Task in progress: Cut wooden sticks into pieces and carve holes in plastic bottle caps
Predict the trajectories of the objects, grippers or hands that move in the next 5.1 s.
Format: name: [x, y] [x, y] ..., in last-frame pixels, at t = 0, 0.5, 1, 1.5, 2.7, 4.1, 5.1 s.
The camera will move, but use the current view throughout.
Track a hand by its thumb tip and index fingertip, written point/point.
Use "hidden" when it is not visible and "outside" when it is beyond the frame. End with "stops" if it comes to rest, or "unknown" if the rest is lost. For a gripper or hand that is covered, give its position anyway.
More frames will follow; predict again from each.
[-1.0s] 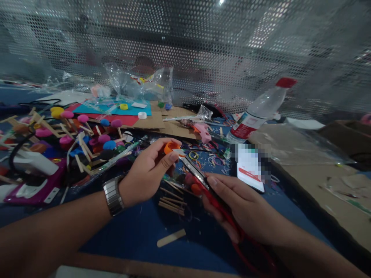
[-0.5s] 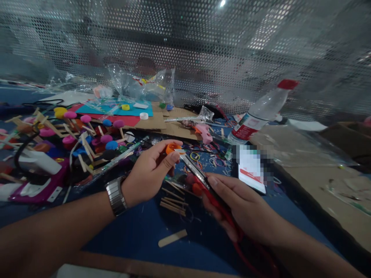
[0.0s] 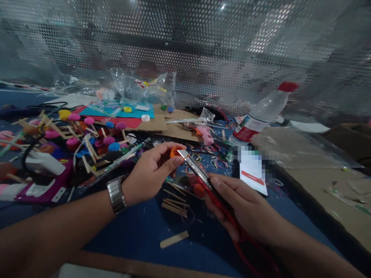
left hand: [186, 155]/[187, 149] [184, 148]/[183, 148] [184, 152]/[184, 149] [186, 153]/[185, 148] [183, 149]/[179, 147] [184, 152]/[182, 149] [186, 154]/[179, 149]
right hand: [206, 175]/[208, 203] [205, 175]/[205, 200] [204, 175]/[202, 198] [204, 175]/[204, 199] [205, 174]/[208, 201] [207, 176]/[210, 200] [203, 175]/[206, 201]

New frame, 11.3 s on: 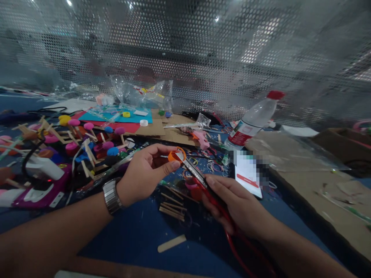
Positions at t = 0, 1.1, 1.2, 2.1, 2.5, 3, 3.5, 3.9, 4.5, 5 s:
left hand: [183, 164]/[179, 152] [187, 162]/[178, 151] [185, 160]/[178, 151] [180, 153]/[176, 148] [186, 162]/[176, 153] [181, 155]/[174, 149] [184, 161]/[175, 153] [181, 157]/[174, 150] [182, 159]/[174, 152] [181, 157]/[170, 151]
right hand: [202, 175]/[207, 204] [201, 177]/[203, 204] [200, 178]/[202, 203] [202, 175]/[202, 198] [197, 179]/[192, 193] [198, 179]/[189, 188] [198, 180]/[191, 194] [198, 180]/[188, 190] [196, 181]/[186, 190] [196, 181]/[189, 194]

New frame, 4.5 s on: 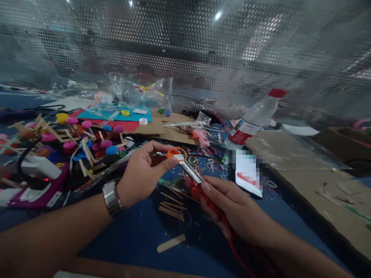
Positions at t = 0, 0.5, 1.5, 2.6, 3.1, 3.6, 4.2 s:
left hand: [182, 158]/[173, 151] [180, 156]/[169, 150] [185, 159]/[177, 151] [183, 158]/[175, 152] [181, 154]/[174, 150] [177, 151]/[171, 148] [177, 151]/[170, 147]

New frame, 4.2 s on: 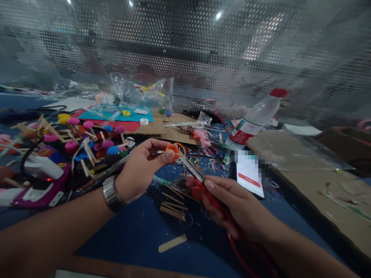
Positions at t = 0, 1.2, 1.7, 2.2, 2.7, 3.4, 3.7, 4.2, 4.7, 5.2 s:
left hand: [178, 151]/[171, 147] [179, 152]/[170, 148] [182, 157]/[171, 151] [182, 154]/[178, 147] [178, 152]/[171, 143] [179, 152]/[169, 145] [183, 157]/[173, 150] [178, 155]/[165, 145] [183, 160]/[167, 149] [183, 160]/[168, 151]

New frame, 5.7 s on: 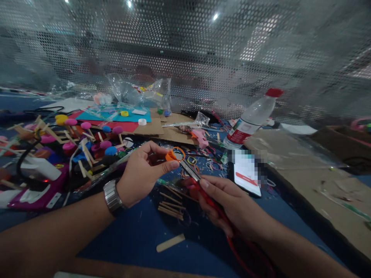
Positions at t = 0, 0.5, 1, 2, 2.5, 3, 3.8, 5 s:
orange bottle cap: [171, 157] [171, 158] [172, 162] [184, 184] [186, 188] [194, 191] stops
red utility knife: [200, 183] [199, 182] [198, 178] [224, 166] [213, 169] [234, 153] [216, 162] [214, 187]
pink bottle cap: hidden hidden [189, 182] [189, 182] [189, 182] [189, 182] [189, 182] [180, 174]
left hand: [184, 163]/[167, 154] [185, 164]/[168, 155] [184, 158]/[175, 161] [193, 181]/[181, 173] [194, 193]/[192, 182] [175, 174]/[178, 171] [170, 181]/[176, 182] [189, 179]/[188, 173]
right hand: [195, 178]/[182, 185] [194, 176]/[185, 187] [193, 177]/[199, 194] [200, 179]/[207, 180] [190, 188]/[200, 184] [209, 161]/[219, 161] [205, 169]/[205, 169] [198, 189]/[200, 195]

